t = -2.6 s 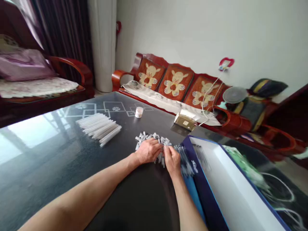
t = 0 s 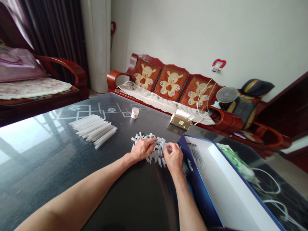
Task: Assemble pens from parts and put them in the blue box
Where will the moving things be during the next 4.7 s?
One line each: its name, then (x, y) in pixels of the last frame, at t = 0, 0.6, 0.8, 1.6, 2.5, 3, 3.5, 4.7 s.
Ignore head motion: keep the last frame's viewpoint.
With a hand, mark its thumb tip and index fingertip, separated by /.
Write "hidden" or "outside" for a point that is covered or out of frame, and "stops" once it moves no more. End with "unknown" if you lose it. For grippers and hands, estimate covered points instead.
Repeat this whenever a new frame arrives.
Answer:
translucent white pen: (154, 142) (157, 145) (156, 146) (157, 147) (185, 139) (202, 158) hidden hidden
translucent white pen barrel: (106, 137) (106, 137) (106, 137) (106, 137) (106, 137) (106, 137) (106, 137) (117, 137)
translucent pen cap: (167, 147) (163, 146) (162, 146) (160, 147) hidden hidden hidden hidden
left hand: (154, 144)/(158, 140) (156, 148)/(161, 144) (156, 148)/(160, 145) (154, 147)/(152, 150) (153, 142)/(156, 134) (152, 144)/(157, 140) (144, 136)/(144, 137) (117, 136)/(122, 134)
right hand: (166, 147)/(166, 146) (168, 143)/(168, 142) (165, 144)/(166, 142) (161, 144)/(164, 144) (195, 147)/(193, 146) (207, 159)/(205, 162) (206, 147)/(205, 150) (158, 168)/(152, 166)

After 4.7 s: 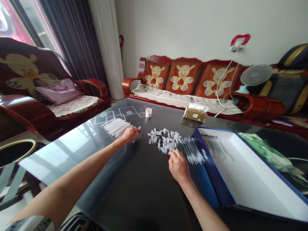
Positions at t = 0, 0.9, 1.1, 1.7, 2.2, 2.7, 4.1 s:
translucent white pen barrel: (136, 133) (155, 139) (159, 139) (160, 136) (159, 137) (159, 138) (151, 135)
thin pen ink refill: hidden hidden (192, 144) (175, 134) (170, 137) (168, 137) hidden
left hand: (136, 133)/(139, 131) (156, 141)/(161, 138) (163, 142)/(164, 139) (166, 139)/(167, 135) (165, 138)/(165, 136) (166, 141)/(167, 138) (158, 133)/(161, 129)
right hand: (173, 157)/(167, 155) (188, 148)/(189, 150) (188, 148)/(189, 150) (179, 137)/(180, 133) (179, 136)/(175, 137) (169, 137)/(166, 137) (166, 142)/(162, 141)

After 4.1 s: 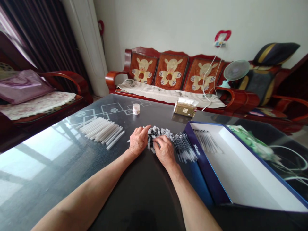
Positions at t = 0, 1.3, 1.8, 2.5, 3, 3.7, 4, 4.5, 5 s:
translucent white pen barrel: (139, 135) (145, 138) (145, 138) (145, 136) (148, 136) stops
small black pen end plug: (154, 141) (157, 133) (157, 134) (157, 135) hidden hidden hidden hidden hidden
left hand: (146, 132)/(150, 127) (153, 136)/(155, 132) (155, 138)/(156, 134) (155, 137)/(155, 136) (157, 139)/(157, 136) stops
right hand: (156, 142)/(152, 140) (160, 133)/(160, 132) (158, 135)/(159, 133) (157, 136)/(156, 134) (161, 134)/(159, 141) (160, 136)/(158, 140) (161, 134)/(159, 144) stops

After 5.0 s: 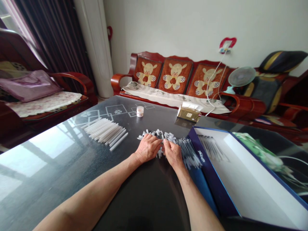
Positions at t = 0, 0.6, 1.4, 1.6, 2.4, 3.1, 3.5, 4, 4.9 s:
translucent white pen barrel: (153, 141) (151, 133) (145, 129) (148, 132) (157, 142) (158, 141) (158, 142) (161, 141) (225, 149)
translucent pen cap: hidden hidden hidden (154, 152) (166, 140) (164, 139) (162, 142) hidden hidden
left hand: (162, 145)/(162, 142) (154, 131)/(155, 133) (147, 130)/(148, 127) (150, 132)/(151, 129) (160, 143)/(162, 138) (159, 143)/(160, 141) (158, 144)/(159, 146) (157, 142)/(160, 140) (154, 141)/(161, 134)
right hand: (165, 139)/(162, 149) (165, 139)/(162, 143) (153, 150)/(153, 150) (150, 153)/(153, 152) (171, 137)/(172, 138) (165, 138)/(166, 137) (165, 139)/(165, 138) (163, 140)/(163, 140) (232, 154)/(228, 155)

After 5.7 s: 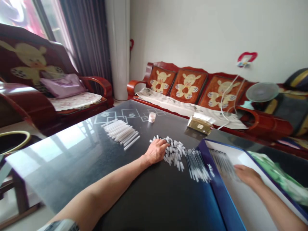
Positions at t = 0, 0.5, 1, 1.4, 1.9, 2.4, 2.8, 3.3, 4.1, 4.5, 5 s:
translucent white pen barrel: (132, 142) (131, 138) (140, 141) (152, 144) (154, 145) (162, 145) (158, 144) (158, 146) (155, 144) (153, 143) (151, 144)
thin pen ink refill: hidden hidden hidden hidden (194, 163) (193, 143) (183, 146) (175, 146) hidden hidden hidden
left hand: (164, 149)/(169, 145) (135, 139)/(135, 142) (140, 137)/(143, 136) (154, 147)/(153, 145) (152, 148)/(157, 144) (164, 149)/(167, 146) (164, 147)/(166, 143) (166, 149)/(167, 146) (161, 144)/(164, 140) (159, 142)/(162, 138) (160, 142)/(162, 138)

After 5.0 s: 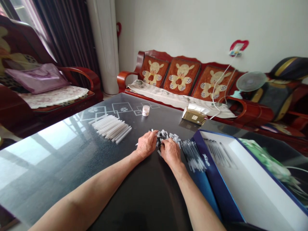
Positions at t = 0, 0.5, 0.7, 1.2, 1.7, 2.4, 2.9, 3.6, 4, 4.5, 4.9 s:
translucent white pen barrel: (147, 139) (151, 142) (151, 142) (151, 142) (151, 141) (155, 140) (154, 141) (155, 141) (155, 141) (155, 139) (154, 131)
left hand: (155, 136)/(158, 132) (161, 141)/(163, 138) (161, 142)/(163, 138) (162, 143)/(163, 139) (162, 143)/(163, 140) (163, 143)/(164, 142) (163, 144)/(164, 143) (164, 144)/(164, 144) (164, 144)/(165, 144) (164, 143)/(166, 139) (156, 130)/(157, 135)
right hand: (163, 144)/(160, 143) (166, 139)/(166, 137) (166, 140)/(165, 137) (167, 141)/(164, 138) (166, 142)/(164, 139) (169, 139)/(166, 143) (170, 139)/(166, 145) (168, 141)/(166, 146) (169, 140)/(166, 147) (168, 139)/(166, 144) (167, 138)/(164, 144)

